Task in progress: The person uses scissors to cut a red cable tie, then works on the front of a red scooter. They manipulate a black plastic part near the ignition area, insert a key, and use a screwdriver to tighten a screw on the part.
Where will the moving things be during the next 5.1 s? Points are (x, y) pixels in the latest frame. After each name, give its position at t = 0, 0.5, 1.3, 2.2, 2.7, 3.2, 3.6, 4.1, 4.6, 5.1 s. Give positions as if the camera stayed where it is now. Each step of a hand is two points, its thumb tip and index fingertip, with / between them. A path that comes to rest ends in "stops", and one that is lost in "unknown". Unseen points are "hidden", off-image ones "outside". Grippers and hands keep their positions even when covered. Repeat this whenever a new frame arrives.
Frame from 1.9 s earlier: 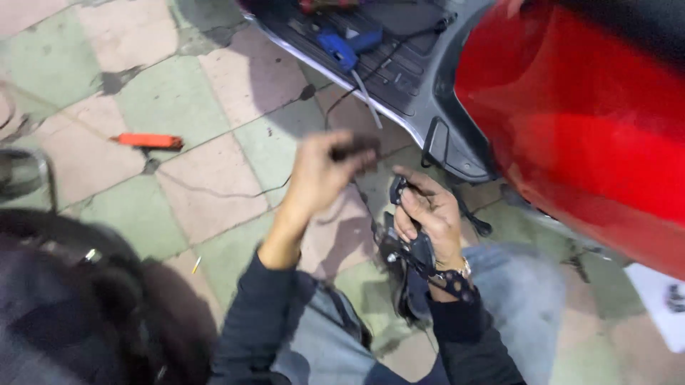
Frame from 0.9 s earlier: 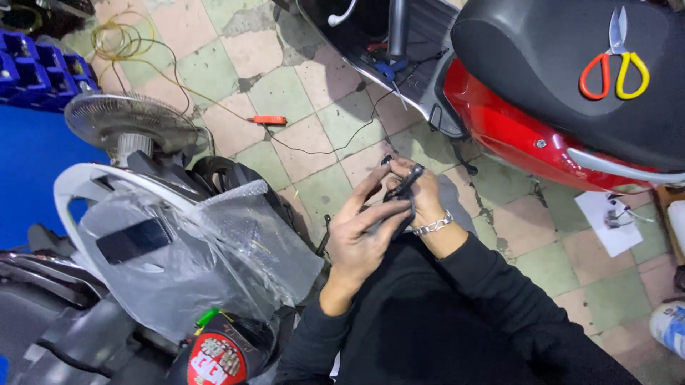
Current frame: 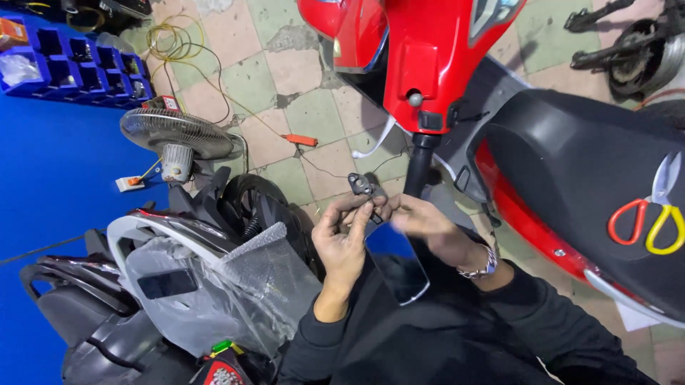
black rear-view mirror with mounting arm: (392, 251) (367, 235) (376, 240) (378, 245) (378, 245) (365, 242) (366, 236) (421, 217) (408, 198) (417, 191)
left hand: (364, 204)/(361, 200) (332, 185)/(329, 178) (333, 182)/(327, 170) (334, 191)/(319, 171) (333, 191)/(322, 178) (322, 183)/(313, 170) (335, 170)/(347, 144) (389, 153)/(394, 138) (394, 129)/(399, 117) (405, 118)/(407, 107)
right hand: (392, 217)/(377, 214) (366, 211)/(363, 207) (367, 211)/(368, 211) (367, 214)/(367, 218) (364, 210)/(365, 215) (354, 207)/(353, 212) (369, 194)/(363, 202) (424, 170)/(421, 175) (475, 153)/(466, 144) (463, 134)/(452, 126)

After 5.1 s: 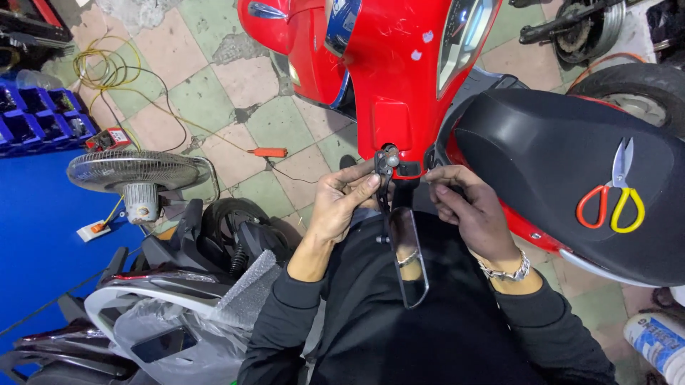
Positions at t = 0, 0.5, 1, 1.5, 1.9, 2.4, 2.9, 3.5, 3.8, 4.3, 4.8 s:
black rear-view mirror with mounting arm: (404, 246) (419, 240) (422, 235) (417, 233) (423, 237) (421, 242) (451, 220) (303, 230) (347, 205) (432, 227) (422, 234)
small black clamp plate: hidden (467, 177) (422, 155) (397, 160) (398, 159) (399, 163) (411, 153) (367, 189) (350, 203) (403, 157) (393, 160)
small silver bolt: hidden hidden hidden hidden hidden hidden hidden hidden hidden (450, 161) (405, 145)
left hand: (381, 176)/(380, 159) (391, 179)/(383, 164) (392, 179)/(383, 166) (393, 180)/(384, 164) (411, 174)/(393, 154) (415, 159)/(395, 157) (421, 150)/(407, 149) (327, 226)/(315, 225) (362, 203)/(348, 194) (410, 155)/(398, 158) (403, 161)/(389, 159)
right hand: (439, 186)/(427, 177) (451, 183)/(439, 159) (417, 164)/(416, 136) (405, 174)/(391, 151) (402, 170)/(395, 150) (406, 176)/(404, 143) (455, 171)/(453, 174) (415, 145)/(416, 144) (414, 150)/(427, 149) (450, 159)/(451, 157) (413, 142)/(408, 144)

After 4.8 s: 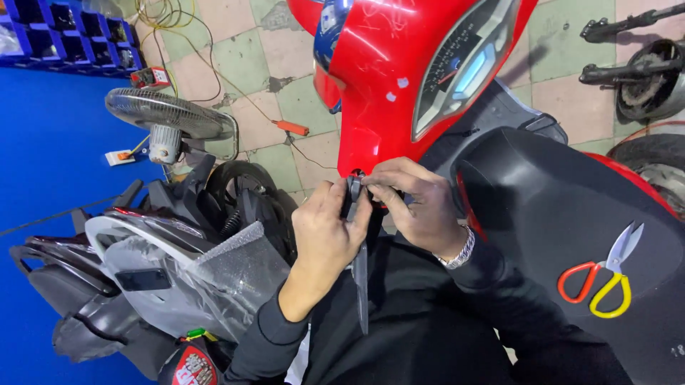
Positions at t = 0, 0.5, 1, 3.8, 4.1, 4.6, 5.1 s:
black rear-view mirror with mounting arm: (360, 273) (357, 267) (358, 265) (355, 193) (374, 261) (372, 266) (374, 268)
small silver bolt: hidden hidden hidden hidden (430, 214) (390, 194) (380, 196)
left hand: (365, 193)/(351, 188) (363, 193)/(349, 182) (363, 193)/(350, 181) (371, 213)/(362, 213) (374, 185)/(361, 190) stops
right hand: (372, 180)/(367, 181) (367, 178)/(365, 177) (366, 177)/(366, 179) (429, 148)/(431, 147) (428, 213)/(441, 217) (390, 196)/(399, 196) (377, 201)/(380, 201)

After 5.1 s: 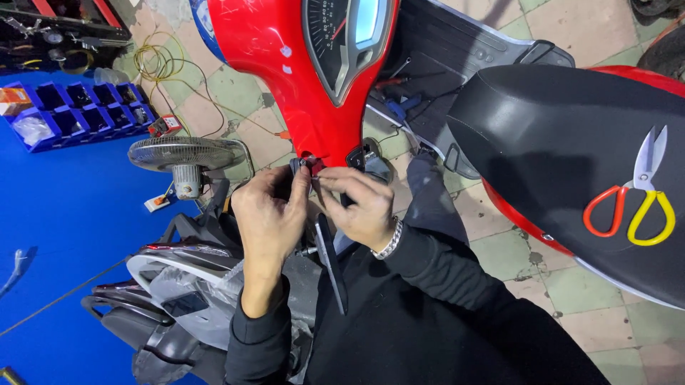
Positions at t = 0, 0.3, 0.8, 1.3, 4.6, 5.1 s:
black rear-view mirror with mounting arm: (327, 255) (327, 255) (332, 244) (294, 194) (337, 218) (282, 157)
small black clamp plate: (299, 168) (300, 167) (305, 172) (297, 171) (340, 145) (282, 151)
left hand: (304, 171)/(301, 179) (303, 168)/(304, 182) (293, 182)/(301, 186) (279, 188)/(304, 173) (426, 90)/(426, 83) (281, 161)/(281, 153)
right hand: (315, 184)/(315, 183) (312, 178)/(319, 183) (315, 195)/(306, 184) (284, 214)/(298, 163) (334, 155)/(346, 125) (276, 165)/(291, 154)

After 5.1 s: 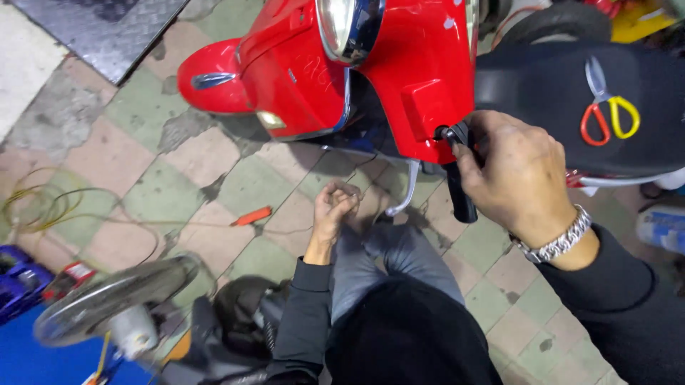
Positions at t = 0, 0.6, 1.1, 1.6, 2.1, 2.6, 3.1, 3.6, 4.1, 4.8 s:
black rear-view mirror with mounting arm: (462, 139) (470, 134) (467, 138) (465, 138) (465, 138) (464, 137) (465, 135) (465, 136) (512, 214) (518, 213)
left hand: (356, 199)/(348, 194) (444, 138)/(442, 136) (452, 129)/(442, 135) (449, 137)/(449, 125) (453, 138)/(455, 122) (449, 134)/(452, 123) (454, 132)/(442, 138) (452, 131)/(440, 132) (449, 129)/(448, 124) (453, 125)/(436, 132)
right hand: (460, 149)/(471, 132) (468, 142)/(477, 128) (475, 155)/(465, 128) (471, 152)/(467, 129) (474, 155)/(465, 125) (473, 153)/(464, 126) (468, 147)/(466, 124) (474, 152)/(467, 129) (469, 156)/(461, 121) (464, 159)/(463, 124)

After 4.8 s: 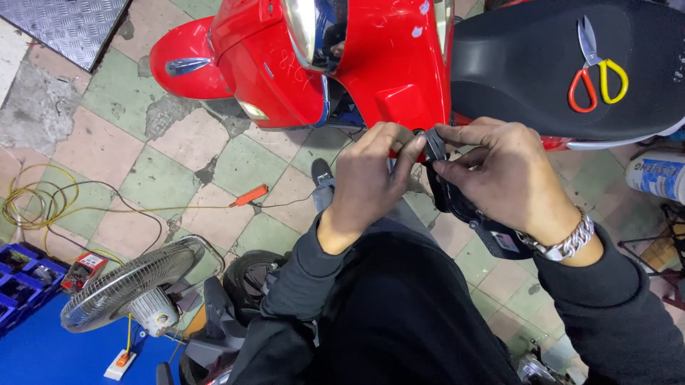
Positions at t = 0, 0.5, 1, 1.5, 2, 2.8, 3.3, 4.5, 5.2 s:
left hand: (421, 142)/(406, 146) (417, 146)/(418, 133) (307, 218)/(309, 203) (414, 174)/(413, 161) (424, 169)/(422, 156) (423, 160)/(417, 166) (423, 167)/(423, 158) stops

